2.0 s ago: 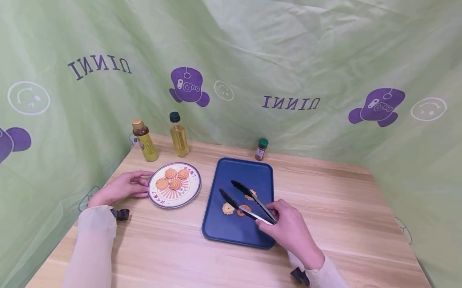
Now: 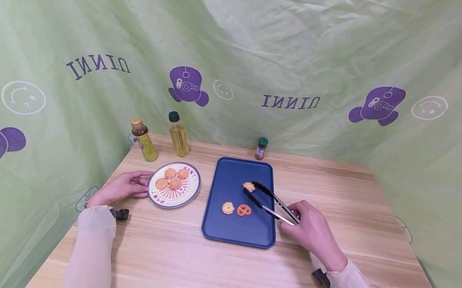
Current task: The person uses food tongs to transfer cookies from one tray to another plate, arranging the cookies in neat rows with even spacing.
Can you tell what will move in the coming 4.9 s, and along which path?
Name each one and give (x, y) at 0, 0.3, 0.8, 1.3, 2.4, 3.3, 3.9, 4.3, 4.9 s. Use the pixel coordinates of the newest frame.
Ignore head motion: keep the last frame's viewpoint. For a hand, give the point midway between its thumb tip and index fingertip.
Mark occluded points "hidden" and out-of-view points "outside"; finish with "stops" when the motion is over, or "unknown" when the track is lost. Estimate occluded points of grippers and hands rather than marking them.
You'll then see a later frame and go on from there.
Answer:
metal tongs with black tips: (271, 204) (261, 198) (232, 194) (209, 195) (206, 194) (225, 204) (244, 217) (249, 220) (250, 219)
flower-shaped cookie: (248, 187) (239, 182) (209, 180) (188, 185) stops
right hand: (286, 218) (276, 210) (244, 206) (224, 205) (220, 203) (241, 217) (260, 229) (265, 233) (267, 232)

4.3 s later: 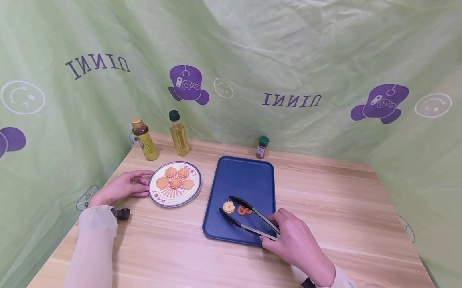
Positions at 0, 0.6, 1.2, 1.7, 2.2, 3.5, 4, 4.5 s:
metal tongs with black tips: (250, 219) (251, 219) (250, 218) (242, 211) (216, 204) (183, 200) (183, 199) (188, 205)
round scalloped cookie with center hole: (229, 207) (229, 207) (227, 205) (218, 198) (194, 193) (165, 193) stops
right hand: (266, 233) (268, 232) (267, 230) (257, 223) (233, 215) (197, 208) (198, 210) (203, 213)

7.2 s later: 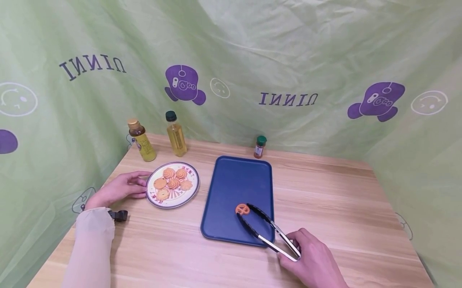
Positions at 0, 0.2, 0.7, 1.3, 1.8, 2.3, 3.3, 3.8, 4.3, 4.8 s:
metal tongs with black tips: (268, 231) (268, 231) (264, 227) (253, 224) (250, 220) (226, 212) (195, 204) (195, 203) (201, 201) (234, 192)
pretzel-shaped cookie: (243, 209) (242, 209) (239, 206) (230, 206) (228, 203) (204, 196) (177, 193) stops
right hand: (283, 252) (283, 251) (278, 245) (269, 241) (265, 237) (243, 226) (211, 213) (210, 213) (216, 212) (247, 207)

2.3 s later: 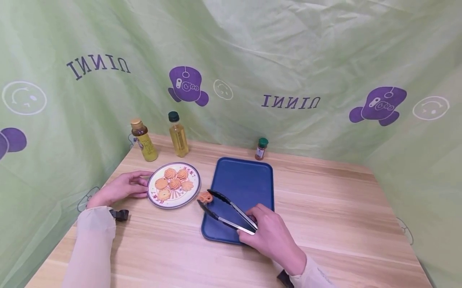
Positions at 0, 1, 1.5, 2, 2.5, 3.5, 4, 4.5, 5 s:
metal tongs with black tips: (227, 213) (196, 204) (196, 203) (203, 202) (235, 193) (308, 198) (313, 200) (314, 203) (314, 206)
pretzel-shaped cookie: (205, 197) (178, 193) stops
right hand: (244, 227) (212, 214) (211, 214) (217, 213) (248, 208) (317, 214) (322, 217) (322, 224) (320, 228)

